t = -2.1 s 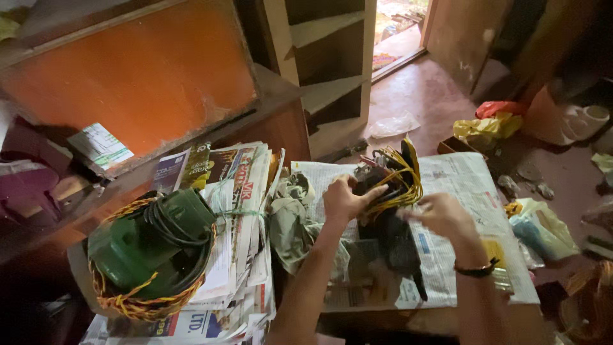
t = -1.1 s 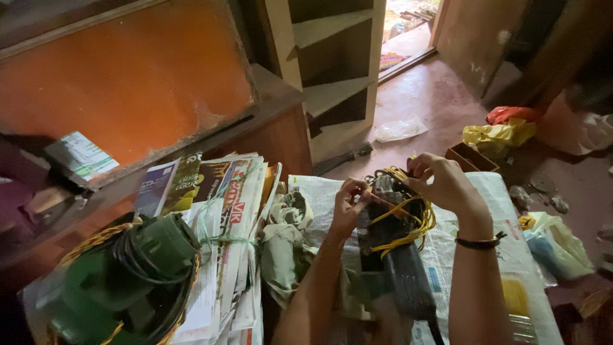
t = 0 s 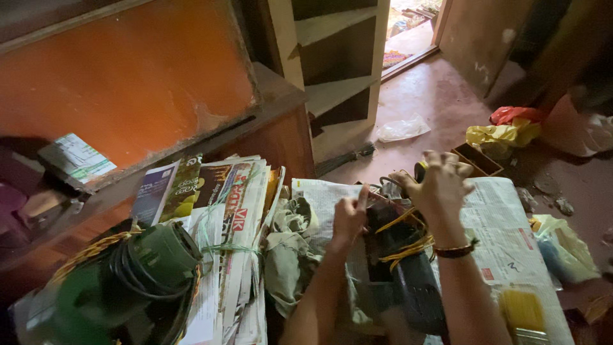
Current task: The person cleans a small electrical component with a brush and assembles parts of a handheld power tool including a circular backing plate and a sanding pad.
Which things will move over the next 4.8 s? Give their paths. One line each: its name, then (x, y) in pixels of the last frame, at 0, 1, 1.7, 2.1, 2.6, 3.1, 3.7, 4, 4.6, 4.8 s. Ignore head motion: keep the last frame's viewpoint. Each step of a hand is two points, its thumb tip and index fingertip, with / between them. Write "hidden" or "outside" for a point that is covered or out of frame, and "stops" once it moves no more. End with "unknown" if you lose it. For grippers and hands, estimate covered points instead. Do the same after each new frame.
angle grinder with yellow-edged sanding disc: (402, 247) (403, 231) (395, 196) (424, 190) (450, 180) (509, 180) (505, 174) (499, 174) (488, 179) (483, 179)
yellow and black power cord with plug: (404, 232) (412, 207) (402, 182) (442, 179) (475, 170) (495, 143) (488, 143) stops
left hand: (365, 188)/(363, 215) (396, 222)/(393, 207) (397, 226)/(372, 177) (425, 233)/(405, 156) (462, 220)/(432, 159) (513, 224)/(489, 196) (505, 210)/(463, 180) (501, 203)/(449, 169) (500, 201)/(442, 163) (508, 205)/(448, 164)
right hand: (391, 181)/(423, 158) (423, 153)/(442, 170) (439, 159)/(456, 150) (487, 171)/(512, 163) (537, 166)/(570, 138) (444, 188)/(494, 151) (469, 184)/(473, 163) (486, 183)/(486, 168) (482, 194)/(487, 174) (503, 192)/(494, 176)

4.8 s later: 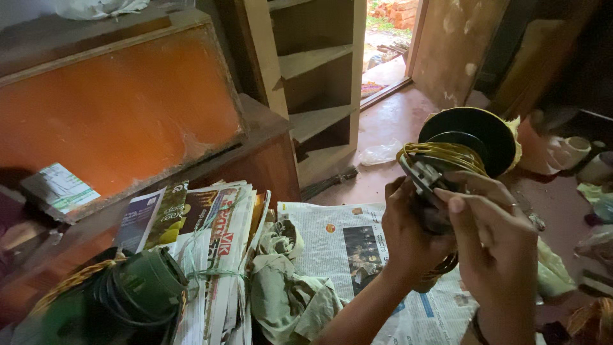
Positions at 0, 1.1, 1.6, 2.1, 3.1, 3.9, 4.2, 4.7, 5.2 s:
angle grinder with yellow-edged sanding disc: (441, 192) (442, 192) (449, 196) (449, 196) (419, 210) (409, 199) (398, 190) (385, 193) (385, 191)
yellow and black power cord with plug: (441, 161) (444, 163) (454, 158) (451, 161) (437, 201) (428, 189) (425, 194) (409, 192) (411, 202)
left hand: (463, 214)/(410, 180) (460, 225)/(424, 170) (466, 230)/(423, 172) (460, 225)/(423, 172) (406, 245)/(396, 172) (418, 227)/(393, 175) (416, 209)/(371, 167) (396, 219)/(370, 167) (394, 217)/(366, 170)
right hand: (450, 201)/(444, 188) (456, 192)/(464, 184) (496, 181)/(494, 172) (471, 205)/(449, 180) (564, 184)/(564, 171) (480, 233)/(479, 222) (493, 235)/(489, 224) (548, 200)/(553, 195) (443, 228)/(433, 199)

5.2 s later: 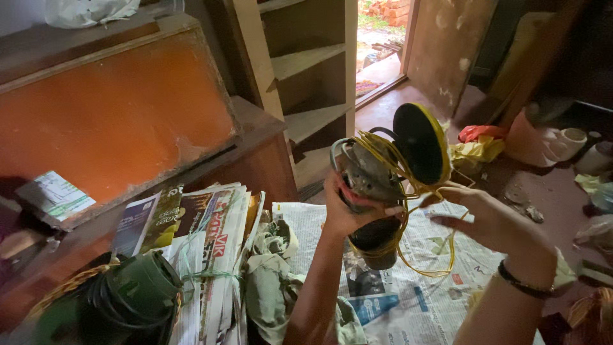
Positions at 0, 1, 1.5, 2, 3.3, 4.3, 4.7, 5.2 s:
angle grinder with yellow-edged sanding disc: (378, 187) (383, 191) (357, 180) (351, 183) (359, 187) (345, 182) (343, 178) (349, 180)
yellow and black power cord with plug: (404, 196) (421, 223) (406, 214) (400, 204) (440, 209) (396, 209) (395, 210) (436, 220)
left hand: (388, 212)/(359, 166) (389, 220)/(372, 170) (383, 215)/(325, 168) (359, 219)/(329, 168) (370, 217)/(344, 159) (353, 211)/(317, 165) (354, 202)/(312, 157) (362, 211)/(335, 154)
right hand: (436, 222)/(425, 193) (464, 214)/(476, 189) (430, 242)/(412, 195) (419, 216)/(410, 188) (476, 145)/(467, 143) (390, 198)/(383, 170) (389, 212)/(379, 188) (490, 150)/(482, 151)

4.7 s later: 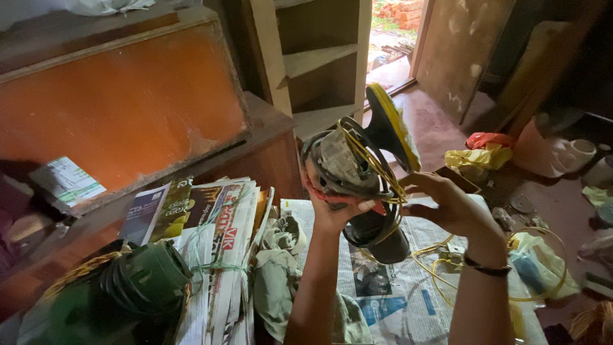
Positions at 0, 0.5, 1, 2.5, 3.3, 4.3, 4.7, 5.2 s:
angle grinder with yellow-edged sanding disc: (356, 177) (363, 179) (368, 187) (338, 168) (347, 171) (358, 178) (368, 188) (367, 193)
yellow and black power cord with plug: (407, 211) (447, 223) (448, 243) (446, 242) (442, 243) (435, 233) (438, 236) (440, 244)
left hand: (367, 202)/(325, 155) (374, 211)/(349, 153) (372, 222)/(352, 163) (361, 187)/(299, 163) (327, 184)/(330, 157) (375, 206)/(334, 153) (378, 224)/(358, 162) (381, 230)/(348, 163)
right hand: (400, 213)/(391, 189) (505, 155)/(497, 156) (489, 157)/(488, 152) (414, 243)/(420, 226) (445, 187)/(453, 178) (455, 173)/(457, 168) (507, 157)/(511, 125) (472, 191)/(462, 177)

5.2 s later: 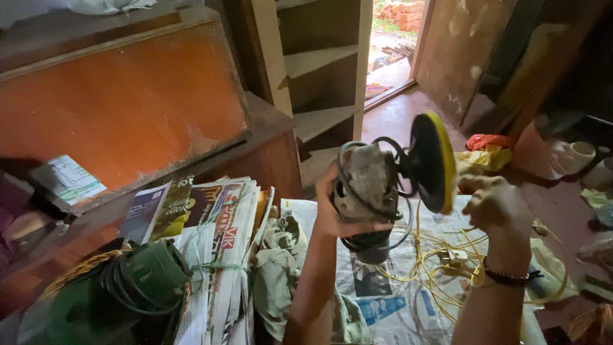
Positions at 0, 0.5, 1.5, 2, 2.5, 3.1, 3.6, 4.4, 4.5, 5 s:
angle grinder with yellow-edged sanding disc: (372, 192) (350, 171) (330, 166) (333, 171) (347, 173) (358, 174) (355, 176) (356, 178) stops
yellow and black power cord with plug: (443, 244) (441, 235) (433, 238) (434, 239) (439, 233) (437, 240) (433, 234) (432, 239) stops
left hand: (385, 229)/(353, 162) (377, 189)/(330, 151) (351, 177)/(297, 152) (354, 179)/(293, 154) (365, 201)/(325, 152) (379, 198)/(343, 144) (374, 200)/(337, 146) (375, 205)/(339, 144) (379, 205)/(342, 144) (384, 203)/(346, 143)
right hand: (476, 192)/(466, 177) (449, 230)/(446, 206) (404, 233)/(406, 220) (401, 215)/(412, 200) (430, 179)/(433, 172) (413, 215)/(414, 175) (423, 173)/(420, 171) (414, 206)/(429, 167) (413, 181)/(451, 129) (434, 192)/(424, 188)

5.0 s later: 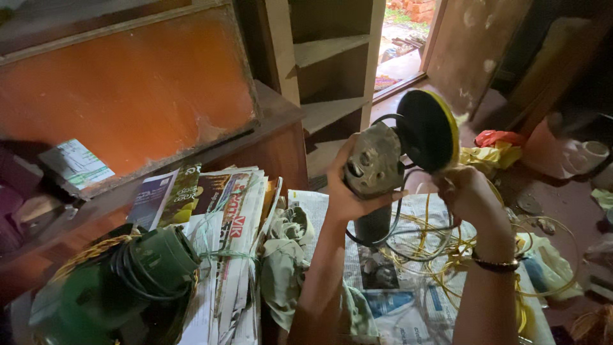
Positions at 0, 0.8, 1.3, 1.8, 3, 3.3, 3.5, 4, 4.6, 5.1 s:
angle grinder with yellow-edged sanding disc: (375, 171) (349, 166) (365, 173) (358, 171) (366, 182) (369, 183) (369, 182) (373, 178) (379, 180) (371, 178)
yellow and black power cord with plug: (441, 238) (445, 235) (457, 224) (463, 223) (450, 233) (446, 238) (442, 237) (443, 241) (450, 244) (455, 236)
left hand: (399, 196)/(362, 134) (361, 179)/(310, 142) (379, 194)/(338, 136) (358, 185)/(321, 147) (364, 211)/(349, 147) (374, 212)/(356, 144) (375, 209)/(357, 143) (387, 196)/(359, 138) (388, 208)/(370, 141) (382, 202)/(352, 143)
right hand: (446, 187)/(436, 184) (446, 179)/(443, 174) (539, 173)/(545, 168) (556, 178)/(561, 165) (498, 169)/(496, 151) (394, 201)/(391, 173) (420, 194)/(399, 181) (408, 187)/(408, 181) (525, 158)/(511, 155) (454, 174)/(468, 171)

